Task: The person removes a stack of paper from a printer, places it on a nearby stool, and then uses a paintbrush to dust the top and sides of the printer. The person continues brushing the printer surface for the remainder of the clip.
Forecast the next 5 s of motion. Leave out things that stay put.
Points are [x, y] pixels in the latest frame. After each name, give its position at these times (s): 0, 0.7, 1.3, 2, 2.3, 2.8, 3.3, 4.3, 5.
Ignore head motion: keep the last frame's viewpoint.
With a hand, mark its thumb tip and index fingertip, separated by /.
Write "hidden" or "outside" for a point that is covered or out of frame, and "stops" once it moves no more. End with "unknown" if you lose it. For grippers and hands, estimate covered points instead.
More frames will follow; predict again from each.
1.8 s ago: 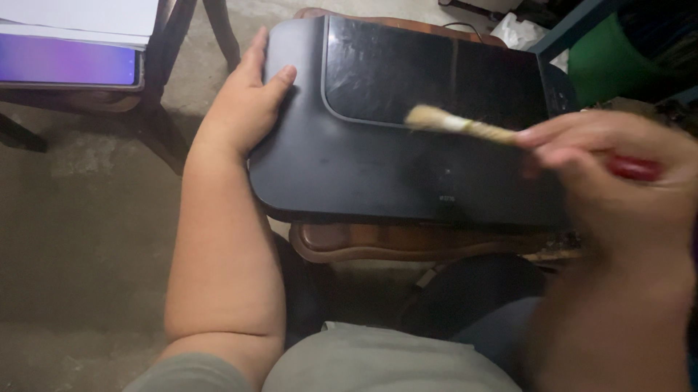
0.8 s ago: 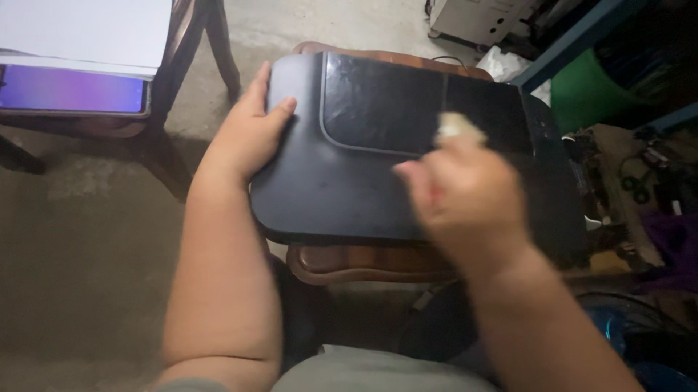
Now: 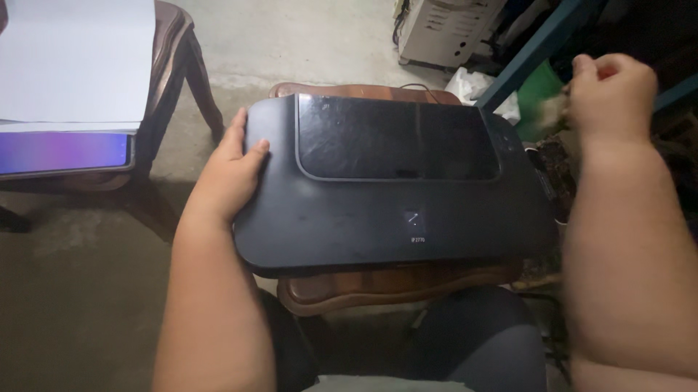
wooden paintbrush with red-tipped handle: [567, 100] [304, 146] [605, 162] [379, 165] [218, 139] [260, 67] [278, 139] [381, 254] [416, 208]
left hand: [265, 142]/[243, 109] [263, 141]/[246, 109] [265, 139]/[247, 107] [390, 181]/[391, 145] [254, 167]/[258, 147] [268, 88]/[276, 69] [270, 149]/[294, 125] [363, 254]/[389, 231] [268, 149]/[245, 131]
right hand: [587, 51]/[572, 71] [283, 145]/[292, 157] [625, 119]/[602, 149] [434, 201]/[454, 168] [491, 169]/[499, 164] [479, 180]/[480, 186] [478, 181]/[479, 188] [472, 179]/[475, 188] [410, 195]/[400, 189]

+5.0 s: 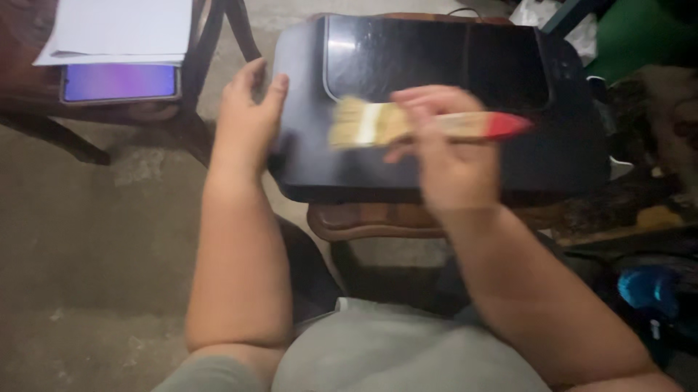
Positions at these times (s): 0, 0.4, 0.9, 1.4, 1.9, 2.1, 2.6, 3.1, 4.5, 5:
wooden paintbrush with red-tipped handle: [428, 125] [583, 132] [501, 144] [491, 138] [539, 157] [498, 137] [515, 143] [497, 137] [431, 120] [405, 107]
left hand: [282, 74]/[261, 57] [267, 86]/[264, 59] [270, 84]/[266, 56] [269, 86]/[265, 58] [264, 81]/[261, 55] [260, 80]/[257, 57] [266, 80]/[260, 59] [261, 78]/[257, 57] [255, 82]/[267, 72] [243, 84]/[250, 73]
right hand: [421, 110]/[410, 104] [588, 115]/[586, 118] [487, 131]/[502, 138] [487, 117]/[473, 126] [533, 133]/[528, 147] [488, 122]/[482, 131] [511, 116]/[505, 133] [494, 117]/[485, 131] [441, 100]/[422, 114] [399, 75]/[400, 90]

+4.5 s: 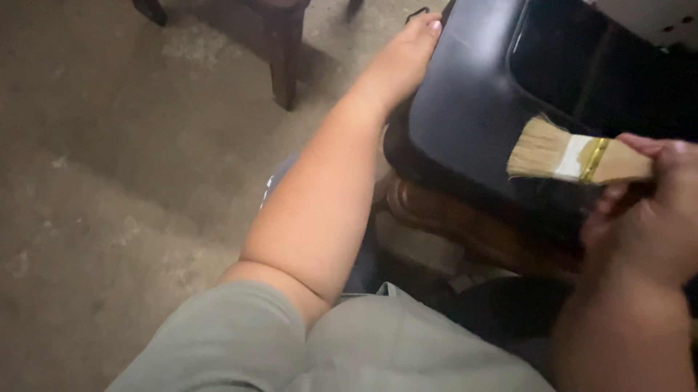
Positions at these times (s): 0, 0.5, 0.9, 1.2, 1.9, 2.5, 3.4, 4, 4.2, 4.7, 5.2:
wooden paintbrush with red-tipped handle: [643, 163] [655, 140] [617, 67] [549, 116] [453, 55] [559, 265] outside [480, 91] [493, 32] outside [581, 232]
left hand: [434, 25]/[446, 19] [429, 22]/[436, 13] [471, 26]/outside [505, 93]/[556, 20] [476, 88]/[483, 62] [535, 234]/[583, 229] outside [503, 147]/[519, 125] [500, 76]/[505, 55] [477, 9]/outside [540, 215]/[594, 196]
right hand: [673, 147]/[638, 152] [678, 100]/[665, 117] [610, 49]/[625, 46] [499, 78]/[533, 70] [646, 184]/[665, 182] [634, 182]/[642, 191] [628, 185]/[631, 193] [627, 190]/[635, 197] [633, 182]/[638, 195] [627, 187]/[633, 198] [615, 201]/[646, 188]

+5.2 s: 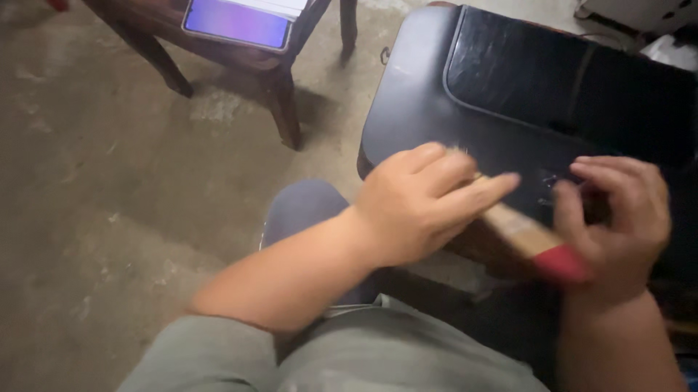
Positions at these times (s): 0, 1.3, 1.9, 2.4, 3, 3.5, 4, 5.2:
wooden paintbrush with red-tipped handle: [504, 218] outside [683, 149] outside outside [586, 228] outside [666, 231]
left hand: [472, 208]/[506, 185] [418, 112]/[410, 63] [493, 141]/[505, 90] [491, 145]/[510, 91] [492, 146]/[510, 93] [492, 144]/[507, 92] [493, 147]/[506, 96] [490, 141]/[511, 102]
right hand: [550, 188]/[575, 173] outside [670, 122]/[670, 137] outside outside [573, 221]/[588, 224] outside [657, 219]/[640, 217]

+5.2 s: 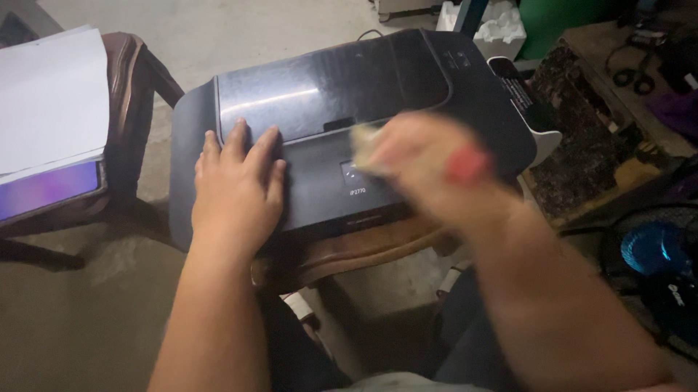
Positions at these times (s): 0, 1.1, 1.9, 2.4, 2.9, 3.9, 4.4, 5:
wooden paintbrush with red-tipped handle: [414, 156] [501, 23] [477, 41] [553, 26] [608, 27] [655, 47] [681, 47] [602, 55]
right hand: [402, 151]/[393, 157] [500, 4]/[494, 8] [482, 30]/[478, 22] [546, 4]/[543, 8] outside/[594, 7] [632, 5]/[618, 26] [654, 12]/[639, 34] [610, 33]/[590, 51]

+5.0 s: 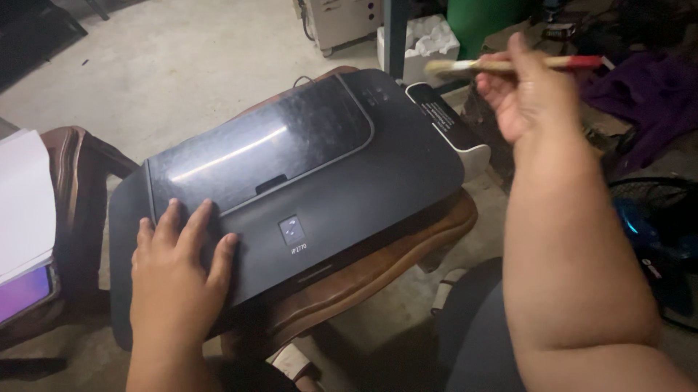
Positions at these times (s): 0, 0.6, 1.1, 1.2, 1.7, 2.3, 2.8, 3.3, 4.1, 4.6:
wooden paintbrush with red-tipped handle: [515, 65] [516, 88] [565, 84] [556, 89] [568, 103] [598, 86] [598, 110] [521, 140] [554, 133] [513, 138]
right hand: [515, 45]/[504, 63] [530, 70]/[520, 86] [569, 50]/[560, 74] [552, 55]/[545, 83] [545, 82]/[550, 102] [593, 62]/[589, 78] [578, 77]/[573, 97] [506, 119]/[503, 141] [530, 112]/[520, 132] [492, 131]/[498, 143]

